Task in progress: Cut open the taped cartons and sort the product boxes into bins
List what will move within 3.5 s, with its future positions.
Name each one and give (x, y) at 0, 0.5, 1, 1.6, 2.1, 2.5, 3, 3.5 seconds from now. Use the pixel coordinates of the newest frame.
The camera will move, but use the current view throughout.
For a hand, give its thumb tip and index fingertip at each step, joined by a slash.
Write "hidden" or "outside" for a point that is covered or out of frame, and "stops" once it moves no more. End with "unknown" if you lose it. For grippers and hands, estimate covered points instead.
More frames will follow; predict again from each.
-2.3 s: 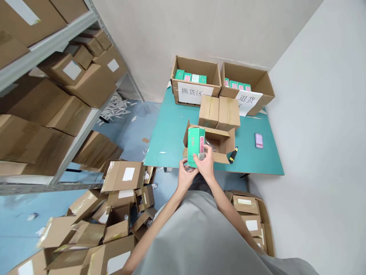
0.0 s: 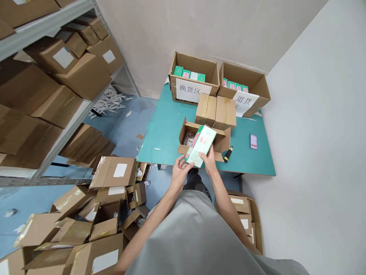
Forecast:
green and pink product box: (200, 146) (199, 145) (188, 159) (195, 145) (191, 151) (201, 153) (233, 147) (252, 135)
left hand: (194, 162)/(186, 155) (193, 164)/(183, 152) (177, 139)/(181, 136) (186, 154)/(181, 147) (200, 131)/(198, 125) (201, 143)/(197, 139) (229, 150)/(222, 148) (253, 131)/(240, 135)
right hand: (199, 151)/(205, 139) (205, 138)/(215, 126) (185, 180)/(190, 173) (207, 132)/(205, 133) (194, 153)/(184, 159) (210, 147)/(202, 151) (242, 142)/(239, 138) (260, 131)/(257, 130)

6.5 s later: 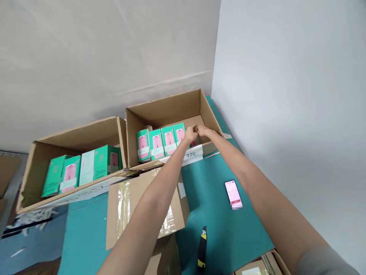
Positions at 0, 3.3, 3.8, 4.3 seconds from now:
left hand: (199, 134)/(201, 127) outside outside unknown
right hand: (189, 127)/(191, 125) outside outside (179, 234)/(193, 213)

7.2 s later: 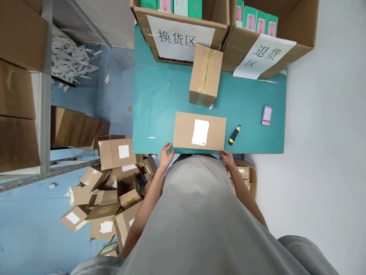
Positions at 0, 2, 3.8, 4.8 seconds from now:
taped brown carton with white label: (200, 131) (196, 133) (214, 136) (178, 135)
left hand: (174, 150)/(176, 144) (168, 145)/(171, 143) (229, 155)/(226, 138) (147, 141)/(148, 141)
right hand: (217, 146)/(217, 147) (221, 139)/(218, 140) (239, 138)/(235, 142) (192, 147)/(190, 136)

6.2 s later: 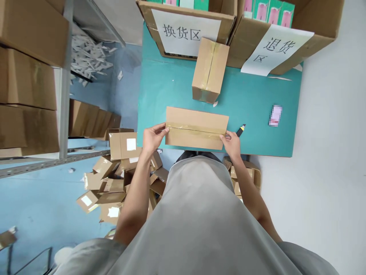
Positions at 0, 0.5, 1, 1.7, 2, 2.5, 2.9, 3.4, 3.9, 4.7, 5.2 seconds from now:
taped brown carton with white label: (196, 128) (197, 135) (199, 125) (197, 123) (197, 123) (199, 125) (198, 125) (209, 128) stops
taped brown carton with white label: (210, 70) (210, 70) (210, 70) (209, 70) (221, 74) (227, 69) stops
black and yellow utility knife: (240, 132) (240, 132) (240, 132) (240, 132) (240, 132) (236, 134) (232, 136) (239, 140) (205, 131) (192, 130) (209, 131)
left hand: (170, 129)/(168, 124) (175, 149)/(174, 147) (173, 122)/(170, 123) (195, 87)/(192, 88) (208, 91)/(207, 92) (187, 102)/(175, 92) (179, 123)/(167, 117) (194, 132)/(184, 120) (189, 133)/(189, 121) stops
right hand: (220, 136)/(221, 133) (217, 149)/(220, 149) (226, 130)/(225, 131) (211, 87)/(212, 87) (226, 91)/(225, 89) (237, 123)/(244, 124) (229, 132)/(229, 132) (237, 137)/(235, 135) (204, 131)/(202, 124) (191, 132)/(190, 125) (213, 131)/(207, 127)

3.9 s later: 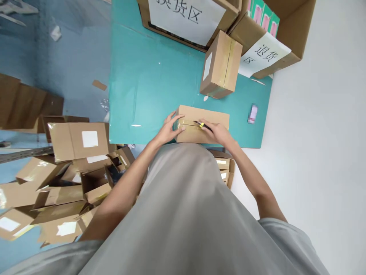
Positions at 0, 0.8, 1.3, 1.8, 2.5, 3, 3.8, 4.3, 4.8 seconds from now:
taped brown carton with white label: (203, 125) (203, 125) (202, 126) (200, 126) (189, 125) (190, 124) (207, 124) stops
black and yellow utility knife: (205, 127) (190, 126) (205, 127) (234, 129) (229, 134) (228, 130) (235, 123) (200, 136) (194, 135)
left hand: (186, 129)/(183, 116) (185, 130)/(184, 116) (185, 129)/(182, 116) (183, 128)/(179, 114) (166, 126)/(159, 114) (157, 126)/(151, 114) (194, 116)/(190, 103) (195, 117)/(192, 107) (195, 117)/(193, 107)
right hand: (202, 127)/(199, 119) (189, 128)/(185, 120) (209, 127)/(202, 123) (234, 130)/(227, 126) (223, 128)/(223, 134) (221, 125)/(221, 131) (230, 123)/(231, 122) (199, 141)/(198, 127) (196, 142)/(196, 128)

